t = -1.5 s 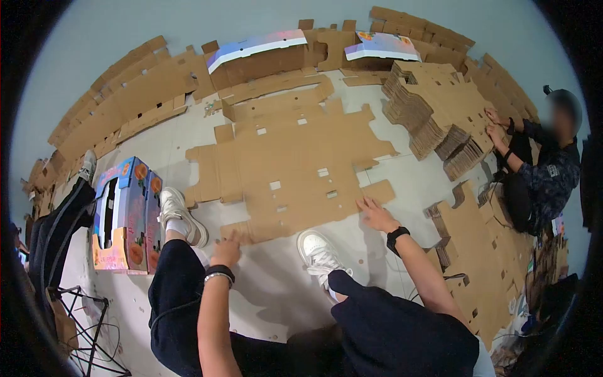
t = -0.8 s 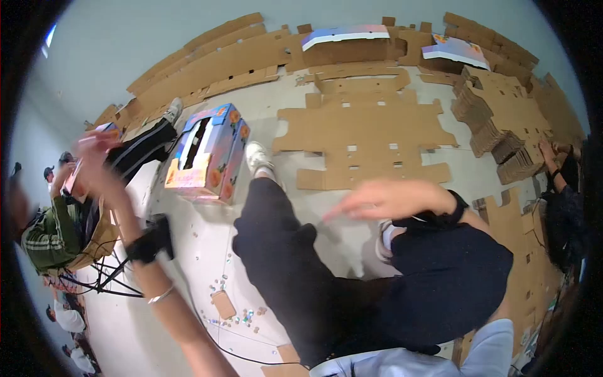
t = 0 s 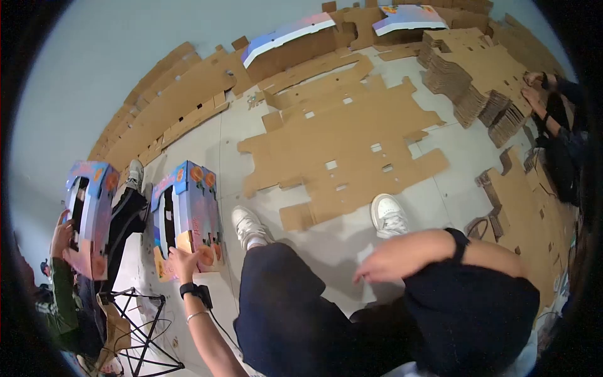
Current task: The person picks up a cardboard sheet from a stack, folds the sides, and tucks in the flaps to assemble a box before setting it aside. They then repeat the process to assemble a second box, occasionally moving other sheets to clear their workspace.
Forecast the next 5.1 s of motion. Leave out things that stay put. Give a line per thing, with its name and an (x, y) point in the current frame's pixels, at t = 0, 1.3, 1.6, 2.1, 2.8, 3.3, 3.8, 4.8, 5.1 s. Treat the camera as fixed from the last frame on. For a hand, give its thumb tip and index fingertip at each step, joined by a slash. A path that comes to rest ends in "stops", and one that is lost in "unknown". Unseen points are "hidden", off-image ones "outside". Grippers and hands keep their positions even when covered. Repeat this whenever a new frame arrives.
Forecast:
colorful peach-print cardboard box: (179, 220) (358, 165) (358, 169) (365, 190) (355, 193) (353, 195) (368, 182) (347, 222) (355, 213)
left hand: (197, 256)/(173, 251) (377, 220)/(357, 202) (365, 201)/(354, 198) (360, 221)/(352, 228) (363, 227)/(354, 233) (365, 221)/(356, 225) (361, 224)/(351, 219) (373, 230)/(353, 214) (366, 226)/(355, 215)
right hand: (370, 281)/(359, 280) (387, 167)/(385, 169) (381, 206)/(381, 205) (385, 211)/(390, 210) (398, 174)/(394, 160) (400, 169)/(395, 158) (413, 133)/(404, 114) (381, 185)/(383, 165) (382, 167)/(381, 155)

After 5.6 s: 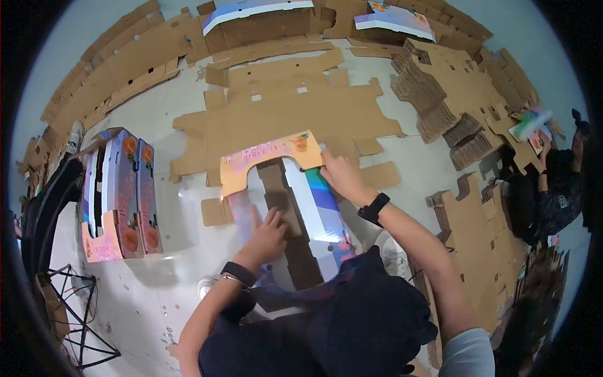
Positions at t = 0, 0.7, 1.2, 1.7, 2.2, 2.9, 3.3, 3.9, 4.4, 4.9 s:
colorful peach-print cardboard box: (285, 217) (287, 206) (297, 141) (299, 133) (293, 137) (297, 145) (290, 147) (331, 118) stops
colorful peach-print cardboard box: (111, 196) (111, 196) (111, 196) (111, 196) (111, 196) (111, 196) (109, 194) (137, 201) (307, 189) (315, 191)
left hand: (283, 242)/(284, 227) (209, 274)/(209, 267) (82, 154)/(74, 135) (228, 218)/(219, 184) (225, 221)/(224, 189) (253, 245)/(246, 216) (118, 199)/(102, 194) (152, 250)/(122, 240) (325, 257)/(323, 233) (308, 265)/(307, 248)
right hand: (322, 165)/(327, 160) (371, 205)/(376, 197) (396, 173)/(385, 173) (312, 204)/(304, 214) (383, 181)/(372, 166) (405, 195)/(394, 175) (397, 199)/(395, 173) (342, 197)/(330, 181) (343, 188)/(338, 171) (355, 222)/(355, 228)

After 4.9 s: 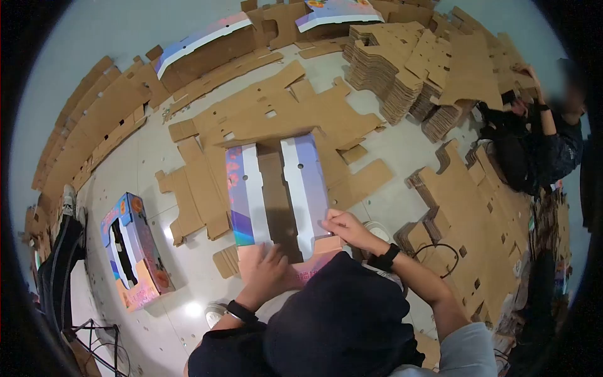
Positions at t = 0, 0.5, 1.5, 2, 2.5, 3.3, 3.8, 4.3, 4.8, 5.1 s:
colorful peach-print cardboard box: (281, 205) (273, 196) (277, 198) (272, 204) (273, 202) (258, 166) (254, 167) (265, 161) stops
left hand: (291, 275)/(287, 260) (292, 262)/(283, 238) (258, 260)/(266, 232) (266, 250)/(276, 238) (218, 263)/(218, 258) (275, 272)/(279, 261) (227, 265)/(210, 262) (170, 240)/(166, 234) (212, 259)/(209, 263) (226, 258)/(225, 257)
right hand: (323, 227)/(328, 231) (321, 167)/(326, 164) (270, 274)/(256, 268) (339, 241)/(344, 189) (385, 189)/(382, 196) (363, 178)/(357, 181) (378, 169)/(386, 164) (370, 132)/(368, 124) (375, 172)/(372, 172) (373, 177)/(373, 188)

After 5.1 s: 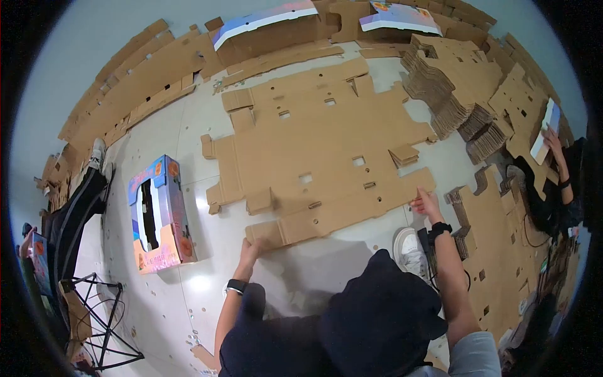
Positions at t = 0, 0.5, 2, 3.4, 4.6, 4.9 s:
colorful peach-print cardboard box: (318, 151) (392, 233) stops
colorful peach-print cardboard box: (160, 215) (160, 215) (212, 138) (280, 204) (279, 227) (289, 229)
left hand: (261, 238)/(258, 237) (197, 223)/(192, 219) (138, 133)/(157, 164) (261, 230)/(261, 247) (302, 265)/(288, 274) (311, 270)/(298, 272)
right hand: (417, 186)/(415, 196) (213, 221)/(214, 228) (272, 128)/(294, 105) unknown

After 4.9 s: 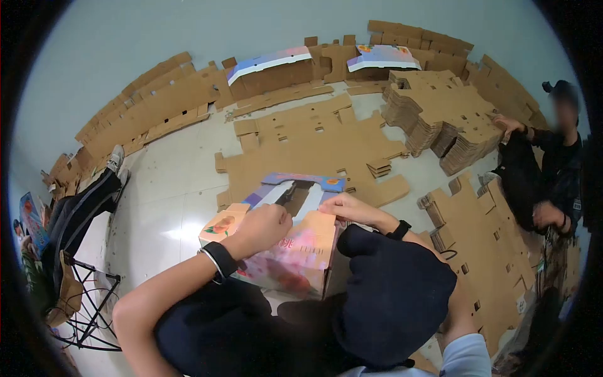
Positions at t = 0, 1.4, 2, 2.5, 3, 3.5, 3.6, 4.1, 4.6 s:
colorful peach-print cardboard box: (281, 229) (288, 224) (292, 222) (296, 222) (298, 220) (279, 199) (265, 175) (276, 154) (259, 207)
left hand: (287, 217)/(279, 224) (300, 224)/(290, 231) (302, 219)/(295, 224) (308, 230)/(301, 228) (300, 236)/(295, 232) (275, 193)/(268, 196) (253, 172)/(249, 179) (294, 147)/(281, 134) (264, 249)/(265, 214)
right hand: (321, 212)/(325, 225) (341, 191)/(341, 185) (339, 183)/(344, 186) (354, 190)/(359, 198) (369, 195)/(375, 198) (352, 180)/(345, 182) (350, 181)/(341, 184) (336, 148)/(321, 147) (310, 217)/(305, 194)

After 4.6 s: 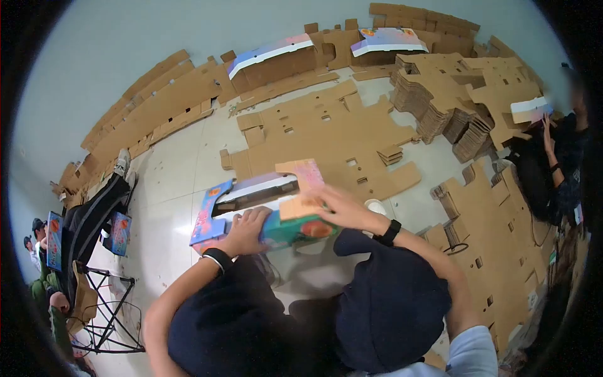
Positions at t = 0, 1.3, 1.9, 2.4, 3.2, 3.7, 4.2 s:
colorful peach-print cardboard box: (264, 207) (262, 196) (273, 197) (275, 193) (293, 93) (314, 152) (314, 153)
left hand: (272, 250)/(271, 213) (238, 229)/(232, 206) (252, 228)/(249, 226) (240, 229)/(229, 205) (267, 201)/(268, 191) (275, 229)/(272, 215) (281, 238)/(278, 216)
right hand: (318, 217)/(311, 192) (301, 224)/(293, 216) (320, 216)/(303, 196) (350, 213)/(345, 200) (406, 145)/(397, 139) (390, 189)/(382, 177) (389, 193)/(381, 176)

